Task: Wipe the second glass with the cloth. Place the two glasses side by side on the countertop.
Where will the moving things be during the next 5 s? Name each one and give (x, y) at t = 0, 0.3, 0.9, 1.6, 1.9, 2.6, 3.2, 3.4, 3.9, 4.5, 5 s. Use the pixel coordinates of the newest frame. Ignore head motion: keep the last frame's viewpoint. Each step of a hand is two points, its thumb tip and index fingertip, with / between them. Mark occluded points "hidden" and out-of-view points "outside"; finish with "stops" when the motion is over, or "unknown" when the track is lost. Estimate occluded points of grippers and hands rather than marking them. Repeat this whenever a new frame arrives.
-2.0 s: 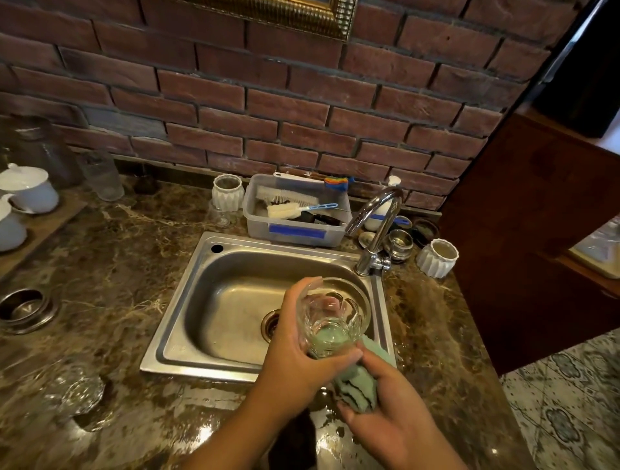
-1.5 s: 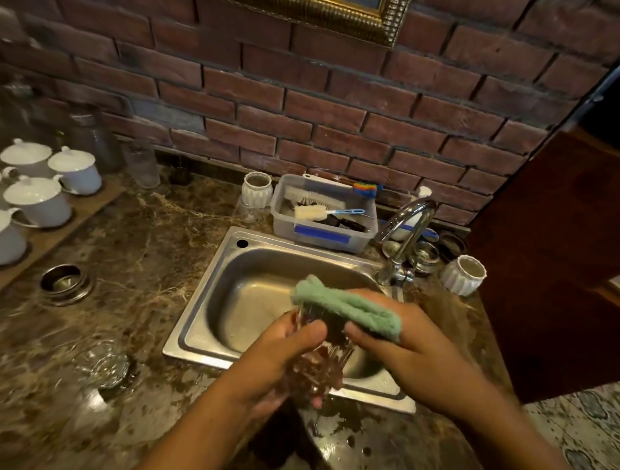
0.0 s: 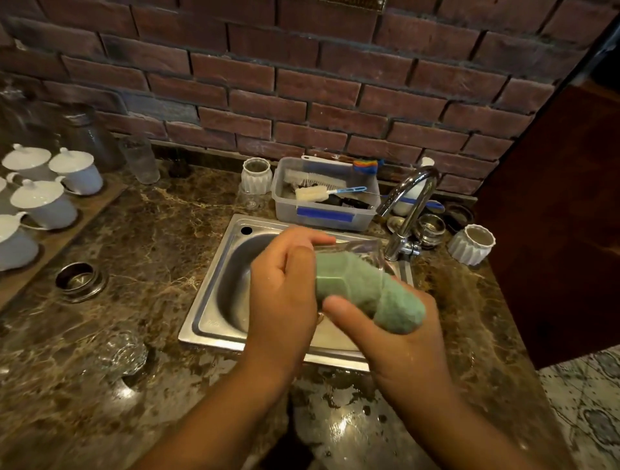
clear drinking glass: (345, 278) (366, 268) (377, 291) (397, 295) (374, 304) (285, 323) (212, 357) (183, 353) (180, 352) (182, 360) (182, 360)
green cleaning cloth: (370, 291) (402, 272) (422, 299) (434, 308) (411, 310) (329, 293) (266, 361) (262, 375) (268, 389) (285, 406) (324, 401)
left hand: (307, 237)/(338, 243) (329, 233)/(359, 236) (355, 257)/(367, 250) (379, 282)/(385, 264) (382, 284)/(387, 295) (319, 327)/(291, 288) (231, 386)/(208, 333) (205, 377)/(181, 330) (201, 376)/(176, 331) (271, 390)/(277, 388) (301, 396)/(292, 391)
right hand: (328, 301)/(321, 281) (359, 274)/(348, 261) (381, 288)/(359, 257) (408, 299)/(372, 274) (376, 328)/(375, 326) (329, 289)/(322, 281) (272, 369)/(265, 353) (267, 386)/(261, 371) (276, 404)/(267, 382) (290, 418)/(278, 392) (336, 390)/(344, 391)

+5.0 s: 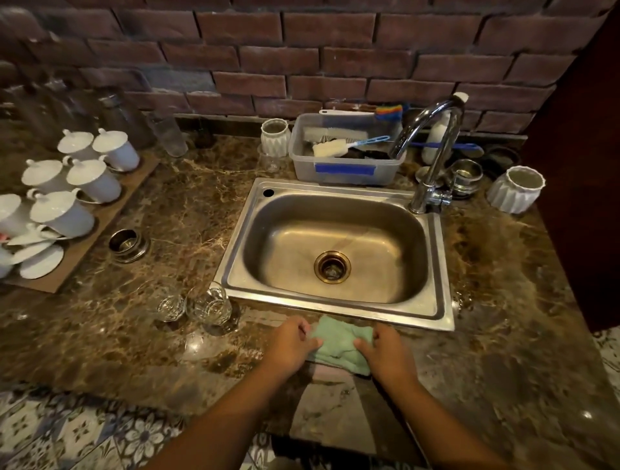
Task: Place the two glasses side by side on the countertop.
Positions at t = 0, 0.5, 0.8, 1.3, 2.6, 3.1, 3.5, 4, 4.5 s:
clear drinking glass: (210, 305) (210, 305) (210, 305) (199, 302) (72, 307) outside outside outside outside
clear drinking glass: (166, 304) (166, 304) (166, 304) (188, 301) (16, 328) outside outside outside outside
left hand: (320, 341)/(311, 336) (293, 335)/(295, 323) (188, 291)/(191, 288) (165, 317)/(185, 271) outside/(2, 298) outside outside outside outside
right hand: (354, 337)/(363, 338) (343, 324)/(351, 312) (234, 300)/(248, 280) (182, 320)/(200, 273) (56, 332)/(73, 280) outside outside outside outside

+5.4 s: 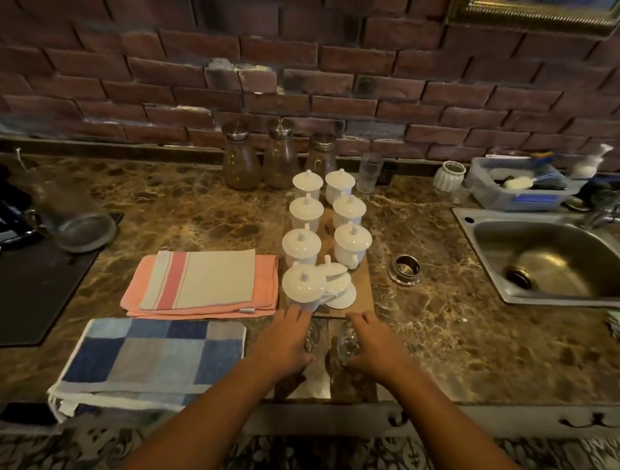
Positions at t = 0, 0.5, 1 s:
left hand: (315, 355)/(313, 311) (318, 353)/(318, 306) (321, 351)/(317, 295)

